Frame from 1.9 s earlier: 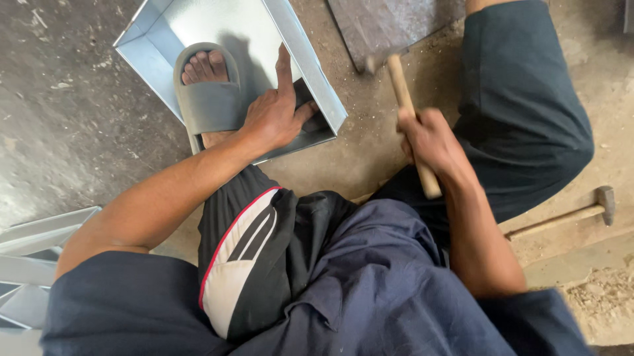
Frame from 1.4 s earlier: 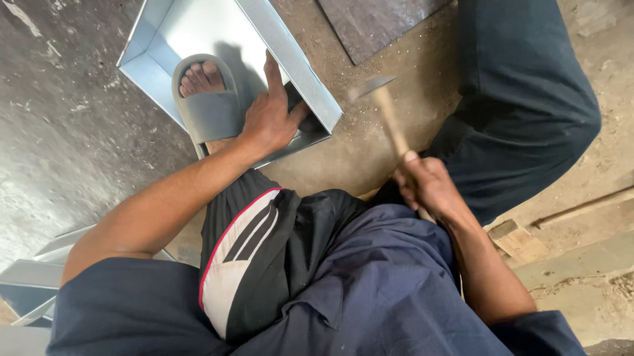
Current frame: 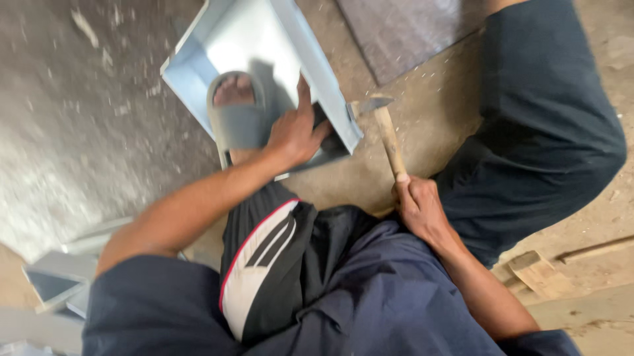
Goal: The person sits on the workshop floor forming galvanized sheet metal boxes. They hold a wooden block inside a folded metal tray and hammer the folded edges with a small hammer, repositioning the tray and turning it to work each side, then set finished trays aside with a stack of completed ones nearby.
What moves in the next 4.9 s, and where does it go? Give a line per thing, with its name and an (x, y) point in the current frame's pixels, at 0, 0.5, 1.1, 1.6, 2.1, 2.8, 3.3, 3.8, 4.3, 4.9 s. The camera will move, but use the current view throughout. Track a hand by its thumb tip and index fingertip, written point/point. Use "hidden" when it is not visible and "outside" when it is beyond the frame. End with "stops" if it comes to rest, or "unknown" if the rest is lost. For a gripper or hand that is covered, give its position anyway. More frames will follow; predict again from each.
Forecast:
small wooden-handled hammer: (391, 148) (388, 139) (449, 120) (432, 148) (437, 156) (401, 169) (402, 197) (377, 190) (383, 186) (478, 99)
dark backing block with handle: (323, 136) (324, 136) (328, 137) (326, 136) (325, 138) (326, 132) (327, 119) (327, 116) (325, 118) (321, 104)
left hand: (331, 124)/(295, 71) (330, 125)/(296, 72) (332, 124)/(299, 69) (328, 125)/(295, 70) (328, 125)/(295, 69) (331, 124)/(302, 67) (340, 117)/(303, 56) (338, 116)/(302, 54) (334, 112)/(302, 55) (318, 83)/(284, 32)
right hand: (417, 170)/(413, 194) (406, 166)/(404, 188) (424, 155)/(413, 174) (424, 178)/(412, 202) (424, 188)/(414, 212) (409, 188)/(410, 212) (403, 195)/(391, 207) (369, 196)/(358, 223) (376, 201)/(365, 231) (475, 117)/(446, 145)

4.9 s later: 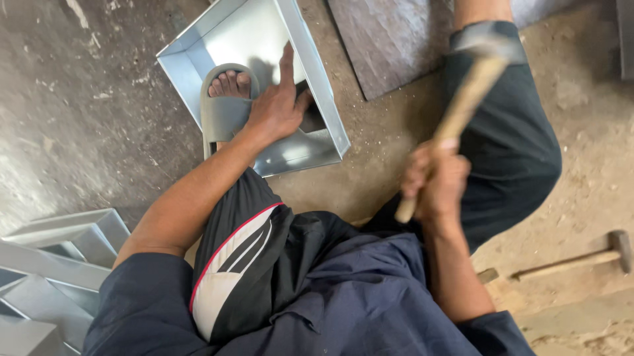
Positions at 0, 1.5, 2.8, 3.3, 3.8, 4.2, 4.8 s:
galvanized sheet metal tray: (260, 84) (255, 88) (259, 99) (259, 90) stops
small wooden-handled hammer: (454, 121) (372, 94) (378, 162) (376, 148) (374, 142) (419, 115) (437, 99)
dark backing block with handle: (310, 114) (276, 76) (307, 119) (302, 109) (297, 96) (288, 82) (283, 75)
left hand: (309, 93)/(282, 42) (292, 50)/(267, 3) (316, 99)/(290, 45) (311, 88)/(285, 35) (304, 73)/(279, 19) (301, 61)/(274, 7) (292, 47)/(270, 1)
right hand: (450, 136)/(423, 160) (379, 111)/(378, 133) (390, 184)/(382, 208) (388, 170)/(380, 195) (394, 155)/(384, 180) (399, 145)/(387, 162) (397, 132)/(385, 153)

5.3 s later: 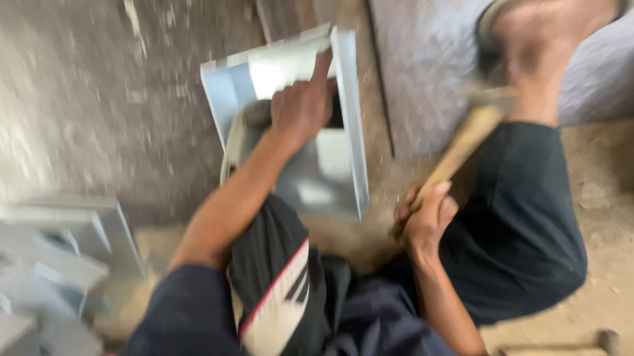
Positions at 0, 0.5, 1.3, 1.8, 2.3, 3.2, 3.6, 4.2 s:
galvanized sheet metal tray: (292, 123) (293, 125) (294, 124) (288, 114) (290, 108) (290, 143) (297, 147) (290, 157)
small wooden-handled hammer: (454, 156) (425, 146) (416, 132) (420, 123) (420, 123) (420, 123) (420, 123) (433, 139)
dark backing block with handle: (317, 109) (312, 104) (306, 103) (305, 108) (305, 108) (301, 151) (306, 80) (312, 90)
left hand: (331, 77)/(326, 44) (327, 79)/(322, 43) (324, 73)/(320, 39) (318, 93)/(311, 49) (327, 101)/(318, 56) (301, 160)/(293, 119) (311, 88)/(292, 46) (340, 103)/(306, 65)
right hand: (418, 185)/(400, 199) (417, 170)/(397, 187) (409, 155)/(394, 175) (369, 162)/(401, 145) (330, 157)/(342, 165) (335, 187)/(347, 172) (334, 202)/(366, 149) (419, 146)/(416, 167)

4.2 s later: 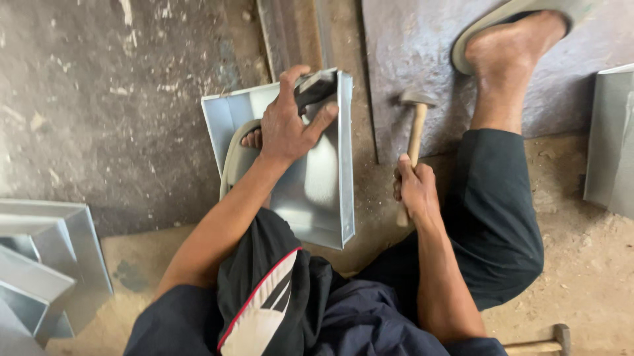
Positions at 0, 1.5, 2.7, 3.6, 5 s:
small wooden-handled hammer: (413, 148) (395, 128) (364, 143) (358, 139) (364, 130)
right hand: (400, 155)/(397, 174) (403, 136)/(400, 168) (373, 154)/(356, 182) (369, 150)/(355, 178) (368, 141)/(359, 167)

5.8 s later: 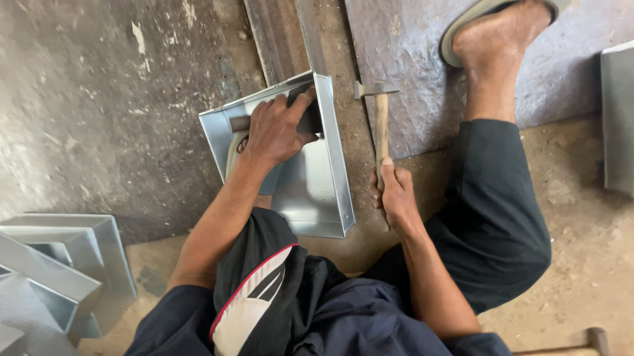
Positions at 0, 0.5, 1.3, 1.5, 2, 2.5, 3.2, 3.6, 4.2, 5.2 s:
small wooden-handled hammer: (381, 146) (417, 131) (404, 149) (401, 147) (388, 136) (385, 134) (413, 56) (385, 45) (382, 81) (391, 173)
left hand: (315, 142)/(312, 93) (319, 139)/(320, 91) (321, 142)/(320, 96) (318, 138)/(319, 95) (317, 140)/(316, 97) (318, 140)/(315, 98) (317, 146)/(319, 102) (316, 148)/(317, 105) (317, 147)/(319, 103) (304, 137)/(298, 93)
right hand: (387, 156)/(373, 180) (399, 154)/(383, 168) (385, 173)/(370, 190) (396, 166)/(379, 182) (387, 156)/(372, 174) (385, 153)/(371, 172) (418, 87)/(418, 46) (392, 77)/(380, 47) (388, 105)/(386, 71) (379, 167)/(399, 137)

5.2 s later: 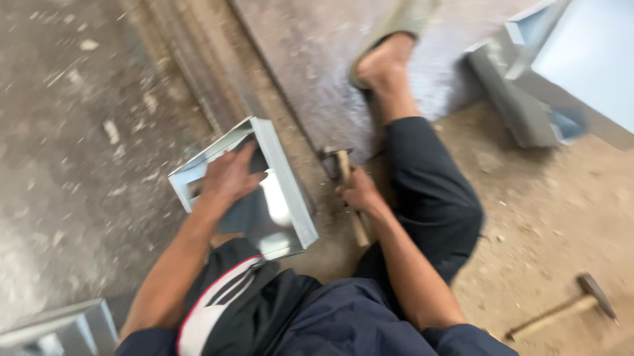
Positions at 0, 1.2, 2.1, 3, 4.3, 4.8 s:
galvanized sheet metal tray: (246, 190) (243, 196) (243, 196) (224, 139) (216, 144) (254, 130)
small wooden-handled hammer: (349, 190) (340, 176) (346, 186) (318, 162) (319, 147) (387, 201)
dark backing block with handle: (246, 163) hidden (197, 329) stops
left hand: (263, 178)/(250, 144) (243, 258)/(238, 250) outside (289, 146)/(287, 134) (282, 142)/(281, 134) (232, 201)/(249, 194)
right hand: (337, 187)/(346, 158) (327, 175)/(336, 172) (336, 169)/(335, 180) (327, 148)/(313, 168) (326, 137)/(310, 156) (387, 184)/(381, 207)

